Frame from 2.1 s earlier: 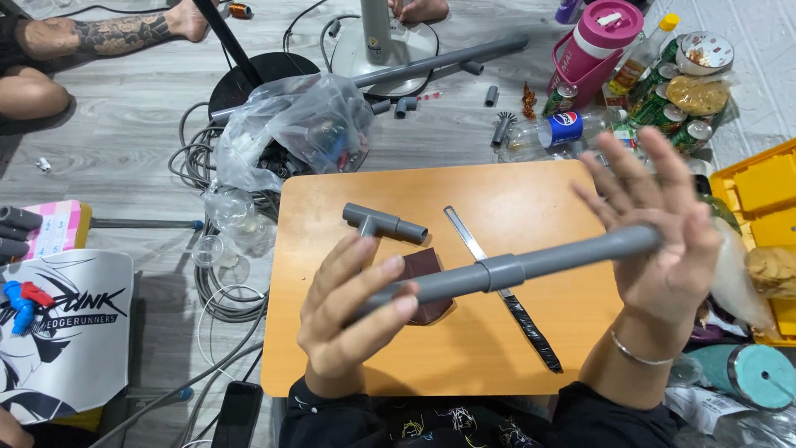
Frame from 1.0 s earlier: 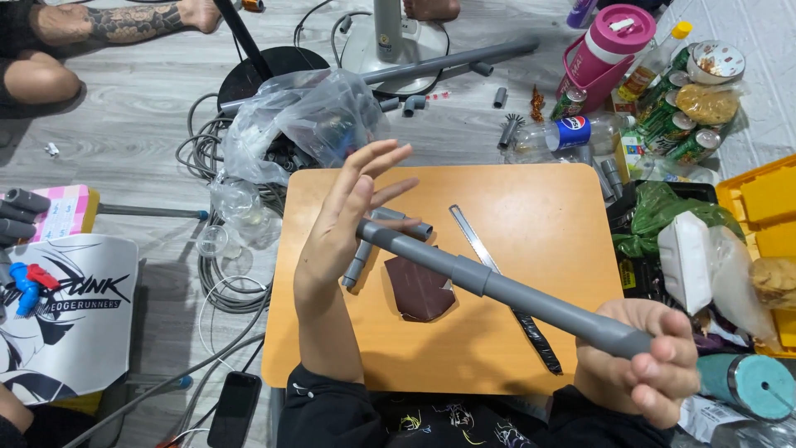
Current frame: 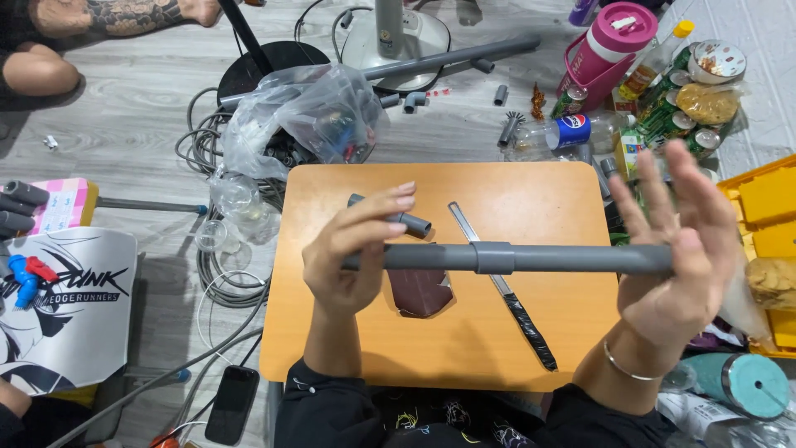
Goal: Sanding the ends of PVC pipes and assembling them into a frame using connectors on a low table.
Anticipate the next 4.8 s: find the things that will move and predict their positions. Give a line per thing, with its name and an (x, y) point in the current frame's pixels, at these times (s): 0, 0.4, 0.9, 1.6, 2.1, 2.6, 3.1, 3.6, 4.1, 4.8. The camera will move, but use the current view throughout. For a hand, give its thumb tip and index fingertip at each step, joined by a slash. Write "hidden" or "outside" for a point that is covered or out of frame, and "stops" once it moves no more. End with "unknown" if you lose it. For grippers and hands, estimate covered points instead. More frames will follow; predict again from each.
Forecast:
long gray PVC pipe: (517, 258) (576, 259) (555, 282) (505, 271) (538, 265) (502, 264) (539, 232) (617, 247) (501, 211) (464, 194)
short gray PVC sleeve: (494, 258) (543, 265) (530, 275) (473, 261) (507, 269) (468, 251) (448, 217) (363, 184) (397, 223) (432, 263)
left hand: (388, 235)/(398, 227) (482, 302)/(486, 314) (381, 208)/(407, 181) (363, 207)/(384, 195) (413, 312)/(423, 328) (375, 172)/(395, 151) (514, 271)/(493, 199) (388, 192)/(375, 166) (431, 264)/(425, 239) (440, 281)/(437, 238)
right hand: (679, 236)/(693, 170) (701, 166)/(682, 151) (764, 343)/(765, 321) (669, 244)/(686, 210) (623, 188)/(604, 164) (618, 314)/(618, 302) (689, 235)/(654, 227) (753, 279)/(730, 280) (567, 224)/(572, 216) (430, 275)/(429, 249)

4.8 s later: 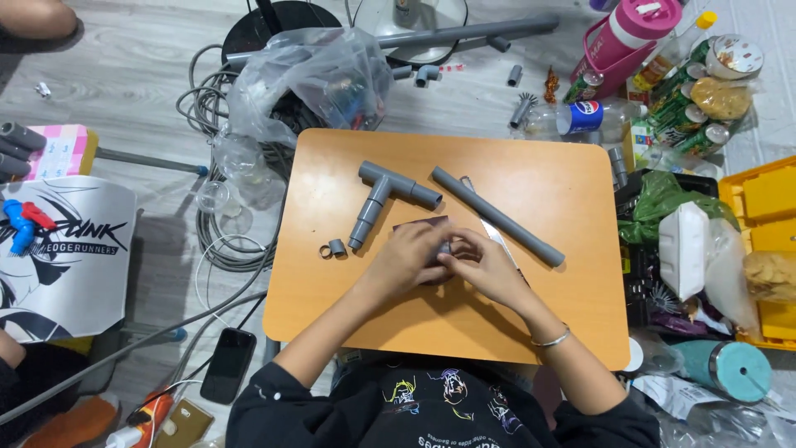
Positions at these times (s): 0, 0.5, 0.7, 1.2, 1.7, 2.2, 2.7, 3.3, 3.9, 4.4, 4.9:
short gray PVC sleeve: (444, 249) (438, 255) (453, 251) (499, 259) (505, 285) (505, 259) (492, 263) (474, 257) (521, 229) (471, 242) (455, 283)
folded maroon sandpaper: (420, 246) (426, 263) (437, 253) (536, 200) (544, 152) (494, 195) (531, 195) (516, 172) (518, 222) (516, 180) (496, 193)
left hand: (451, 267)/(452, 224) (421, 253)/(410, 232) (431, 242)/(431, 227) (489, 241)/(536, 198) (385, 257)/(541, 200) (401, 237)/(493, 186) (448, 225)/(511, 177) (476, 230)/(516, 176) (528, 277)/(528, 190) (482, 232)/(496, 158) (456, 222)/(482, 158)
right hand: (441, 261)/(442, 234) (441, 263)/(439, 247) (454, 261)/(452, 240) (486, 268)/(510, 236) (489, 293)/(522, 265) (489, 257)/(518, 257) (491, 269)/(498, 261) (481, 246)/(478, 238) (506, 251)/(533, 232) (469, 248)/(478, 238) (466, 273)/(466, 273)

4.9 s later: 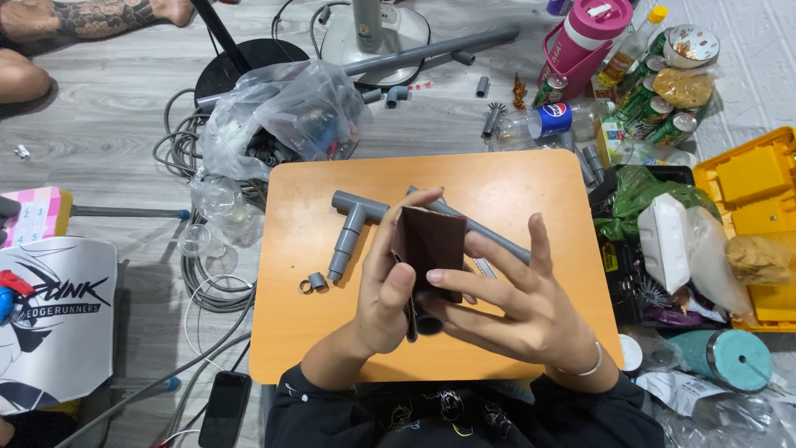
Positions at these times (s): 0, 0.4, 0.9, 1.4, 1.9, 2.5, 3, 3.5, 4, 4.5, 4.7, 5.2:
short gray PVC sleeve: (428, 317) (417, 354) (401, 319) (399, 336) (396, 384) (409, 369) (439, 307) (483, 270) (418, 327) (454, 316) (470, 311) (512, 299)
folded maroon sandpaper: (428, 255) (376, 237) (381, 232) (392, 235) (388, 236) (377, 245) (428, 265) (458, 285) (416, 262) (454, 295) (450, 293) (462, 332)
left hand: (412, 266)/(435, 192) (330, 234)/(367, 164) (374, 246)/(365, 171) (435, 252)/(396, 178) (404, 240)/(396, 173) (392, 269)/(376, 192) (411, 301)/(454, 213) (479, 324)/(500, 231) (403, 296)/(434, 205) (472, 344)/(494, 250) (468, 346)/(489, 249) (490, 379)/(514, 265)
right hand: (440, 305)/(437, 306) (425, 354)/(420, 336) (417, 315)/(410, 299) (415, 341)/(408, 326) (407, 375)/(390, 365) (423, 383)/(409, 349) (441, 313)/(438, 295) (469, 297)/(494, 263) (426, 316)/(426, 314) (465, 308)/(462, 308) (465, 290)/(459, 311) (511, 284)/(532, 305)

